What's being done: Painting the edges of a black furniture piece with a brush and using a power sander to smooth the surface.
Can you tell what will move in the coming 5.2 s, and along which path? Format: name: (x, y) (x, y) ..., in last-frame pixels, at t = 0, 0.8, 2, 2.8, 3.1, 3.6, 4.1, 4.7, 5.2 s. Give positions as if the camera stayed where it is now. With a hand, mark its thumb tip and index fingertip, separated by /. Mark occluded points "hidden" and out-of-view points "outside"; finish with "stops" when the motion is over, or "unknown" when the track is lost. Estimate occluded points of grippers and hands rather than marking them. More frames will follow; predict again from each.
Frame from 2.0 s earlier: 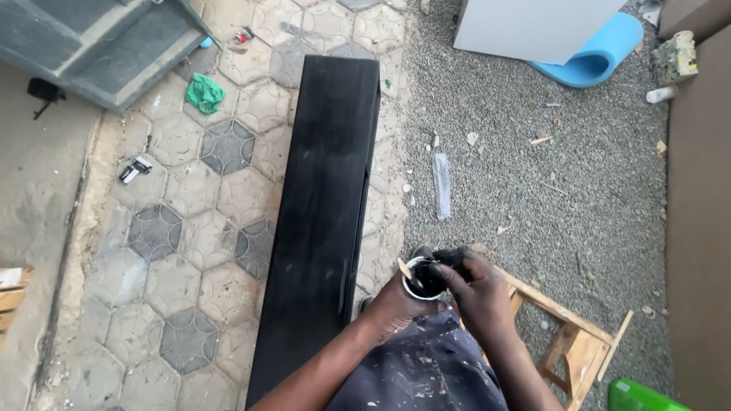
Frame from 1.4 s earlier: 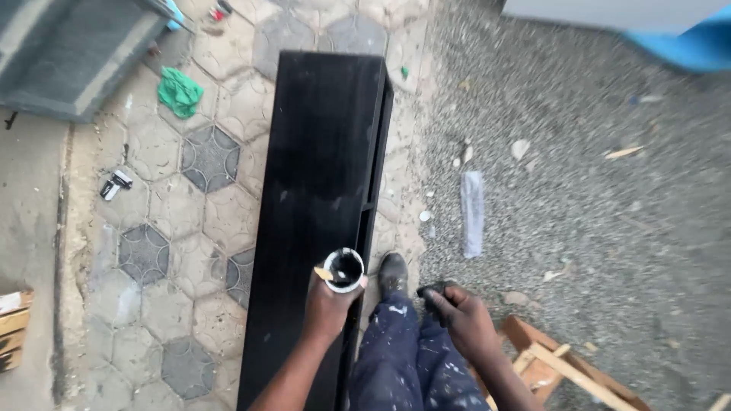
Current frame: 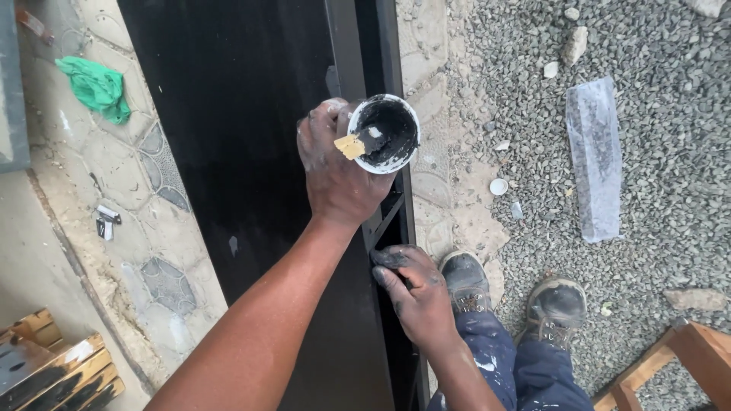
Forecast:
small white cup of black paint with wooden stick: (383, 134) (382, 132) (383, 125) (390, 125) (389, 127) outside outside outside outside
left hand: (405, 141)/(360, 111) (404, 142)/(361, 110) (402, 132)/(359, 106) (402, 135)/(361, 108) (398, 139)/(364, 107) outside outside outside outside
right hand: (379, 270)/(376, 259) (397, 228)/(383, 230) (404, 228)/(401, 231) (402, 226)/(395, 230) (451, 173)/(448, 186) outside outside outside outside

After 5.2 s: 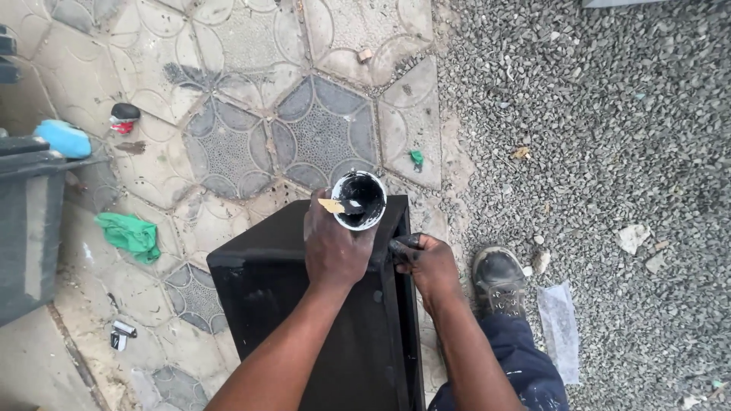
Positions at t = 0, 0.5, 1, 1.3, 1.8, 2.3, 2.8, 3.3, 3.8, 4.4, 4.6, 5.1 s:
small white cup of black paint with wooden stick: (359, 201) (359, 201) (360, 201) (361, 201) (361, 201) (361, 202) (361, 203) (361, 204) (366, 203) (377, 211) (378, 219) (381, 220)
left hand: (380, 214)/(338, 190) (379, 215)/(343, 190) (380, 216)/(344, 191) (379, 217)/(342, 192) (378, 218)/(346, 190) (380, 216)/(347, 192) (379, 221)/(341, 192) (380, 221)/(344, 195) (380, 217)/(345, 187) (376, 223)/(354, 198) (378, 226)/(358, 194) (383, 224)/(362, 198)
right hand: (394, 245)/(396, 246) (407, 251)/(397, 252) (399, 251)/(395, 252) (394, 250)/(391, 253) (404, 274)/(389, 268) (394, 283)/(383, 286) (384, 261)/(396, 259) (391, 250)/(395, 259) (399, 248)/(399, 255) (372, 225)/(380, 237) (372, 232)/(379, 238) (362, 241)/(362, 247)

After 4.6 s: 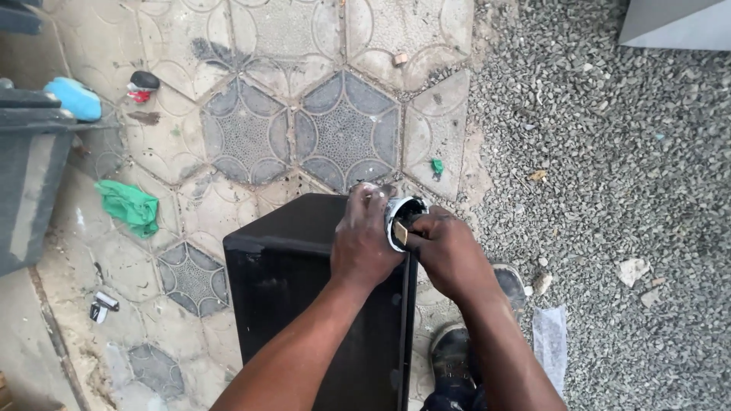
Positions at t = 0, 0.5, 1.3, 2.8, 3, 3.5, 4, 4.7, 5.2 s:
small white cup of black paint with wooden stick: (404, 221) (406, 223) (403, 215) (580, 290) (552, 292) (559, 289) (501, 254) (544, 228) (514, 240)
left hand: (402, 229)/(388, 195) (407, 227)/(389, 198) (406, 234)/(386, 202) (563, 275)/(545, 256) (521, 272)/(521, 273) (530, 272)/(527, 262) (511, 247)/(487, 233) (529, 233)/(529, 203) (489, 218)/(497, 216)
right hand: (398, 234)/(403, 241) (391, 241)/(387, 247) (403, 219)/(413, 218) (438, 223)/(434, 216) (432, 223)/(427, 218) (431, 234)/(427, 231) (474, 223)/(469, 227) (579, 202)/(573, 189) (553, 245)/(548, 233)

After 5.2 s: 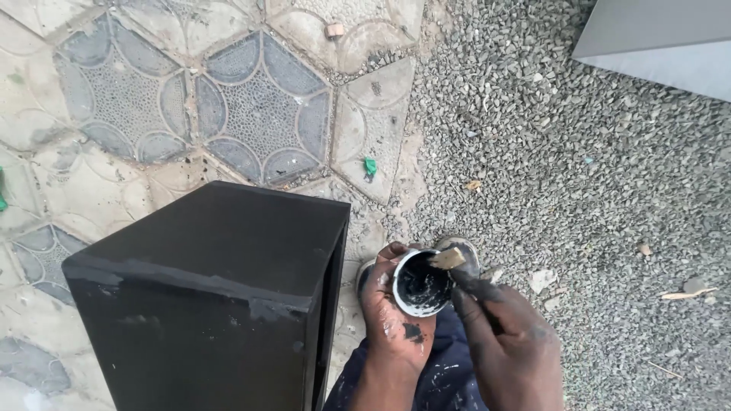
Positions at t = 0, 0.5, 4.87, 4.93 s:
small white cup of black paint with wooden stick: (421, 283) (429, 288) (504, 306) (501, 303)
left hand: (398, 255)/(407, 251) (408, 255)/(416, 254) (385, 373)/(392, 370) (385, 363)/(393, 360)
right hand: (459, 300)/(457, 280) (416, 320)/(433, 346) (338, 247)/(337, 249) (342, 243)/(342, 248)

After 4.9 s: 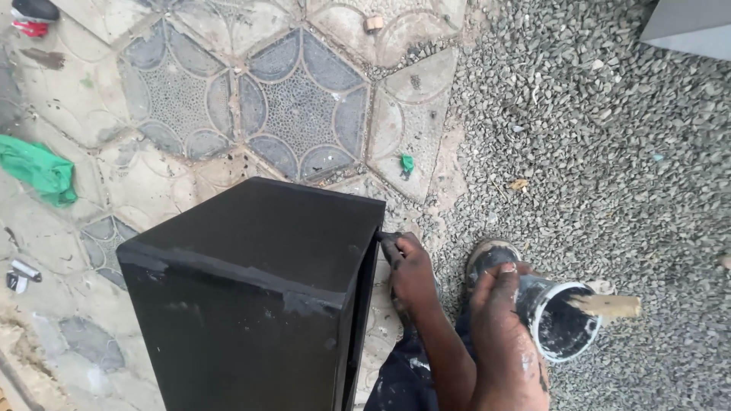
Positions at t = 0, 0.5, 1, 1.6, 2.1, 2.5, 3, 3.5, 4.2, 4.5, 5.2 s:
small white cup of black paint with wooden stick: (559, 319) (553, 309) (481, 284) (472, 284) (508, 349) outside outside outside outside outside outside
left hand: (427, 374)/(435, 372) (506, 325)/(520, 320) (432, 255)/(446, 248) (429, 257)/(450, 258) (469, 302)/(485, 311) (500, 363)/(511, 391) outside outside outside outside outside
right hand: (386, 245)/(386, 251) (390, 235)/(385, 233) (508, 262)/(489, 245) (486, 322)/(499, 300) (520, 368)/(527, 342) outside outside outside outside outside outside

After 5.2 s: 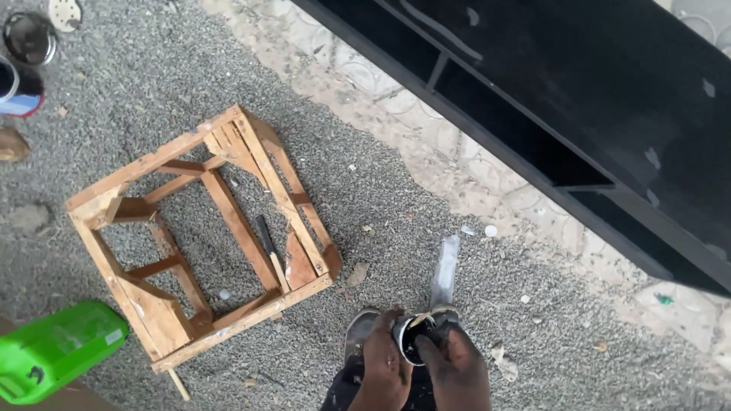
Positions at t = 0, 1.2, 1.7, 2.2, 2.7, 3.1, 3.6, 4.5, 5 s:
small white cup of black paint with wooden stick: (418, 339) (427, 243) (348, 141) (270, 56) (250, 43) outside outside outside outside
left hand: (397, 307)/(404, 312) (398, 225)/(407, 228) (320, 138)/(330, 134) (246, 59)/(267, 50) (220, 50)/(250, 55) outside outside outside outside
right hand: (420, 340)/(421, 334) (441, 241)/(441, 235) (340, 127)/(343, 131) (265, 29)/(270, 36) outside/(257, 6) outside outside outside outside

